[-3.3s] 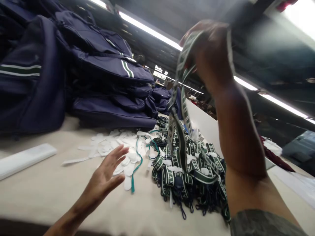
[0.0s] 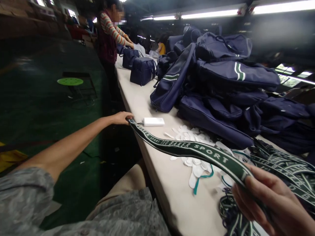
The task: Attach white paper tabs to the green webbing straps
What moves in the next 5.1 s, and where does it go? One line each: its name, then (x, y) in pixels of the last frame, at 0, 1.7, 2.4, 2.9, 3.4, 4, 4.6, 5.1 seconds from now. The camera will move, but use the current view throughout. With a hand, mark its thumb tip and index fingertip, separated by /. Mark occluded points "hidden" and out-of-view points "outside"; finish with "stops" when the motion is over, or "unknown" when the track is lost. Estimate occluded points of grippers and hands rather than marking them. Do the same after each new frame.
green lettered webbing strap: (192, 149) (184, 187) (199, 133) (178, 124) (180, 116) (176, 153) (157, 153) (165, 147)
left hand: (132, 125)/(135, 119) (163, 143)/(167, 132) (163, 144)/(163, 151) (184, 60)/(203, 89) (184, 59)/(192, 80) (157, 144)/(157, 135) (152, 114)/(154, 117) (155, 123)/(158, 126)

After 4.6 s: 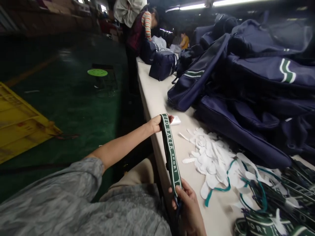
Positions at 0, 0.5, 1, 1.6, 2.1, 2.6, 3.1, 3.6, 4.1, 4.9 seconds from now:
green lettered webbing strap: (171, 154) (180, 149) (171, 145) (169, 135) (173, 137) (184, 188) (182, 183) (186, 181) (179, 166) (188, 165)
left hand: (170, 112)/(172, 115) (172, 122)/(175, 126) (178, 135)/(177, 129) (173, 120)/(171, 120) (181, 126)/(180, 121) (185, 164)/(198, 169) (181, 163)/(197, 165) (184, 150)/(186, 146) (189, 146)/(190, 156) (194, 156)/(195, 165)
right hand: (175, 185)/(172, 178) (191, 178)/(182, 176) (172, 171)/(165, 173) (182, 167)/(172, 167) (181, 168)/(169, 166) (179, 158)/(179, 165) (187, 165)/(177, 157) (190, 167)/(181, 164) (179, 173)/(175, 166) (186, 170)/(176, 172)

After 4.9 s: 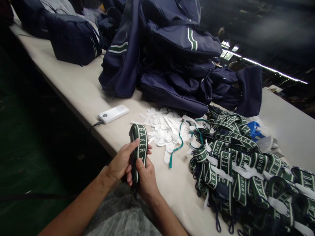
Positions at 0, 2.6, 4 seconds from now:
green lettered webbing strap: (139, 151) hidden (155, 159)
right hand: (137, 157)/(131, 164) (174, 135)/(173, 133) (155, 147)/(157, 151)

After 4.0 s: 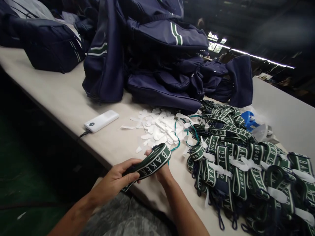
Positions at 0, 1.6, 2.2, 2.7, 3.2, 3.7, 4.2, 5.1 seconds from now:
green lettered webbing strap: (148, 166) (130, 160) (126, 165) (123, 162) (125, 167) (131, 163) (132, 169) (125, 168)
white paper tab: (148, 153) (120, 157) (122, 154) (119, 159) (125, 160) (128, 160) (127, 156) (121, 161)
right hand: (148, 152)/(150, 155) (128, 162)/(132, 166) (129, 164)/(129, 165) (130, 164)/(134, 165) (130, 164)/(124, 164) (129, 162)/(129, 163) (129, 156)/(128, 158) (123, 159)/(125, 161)

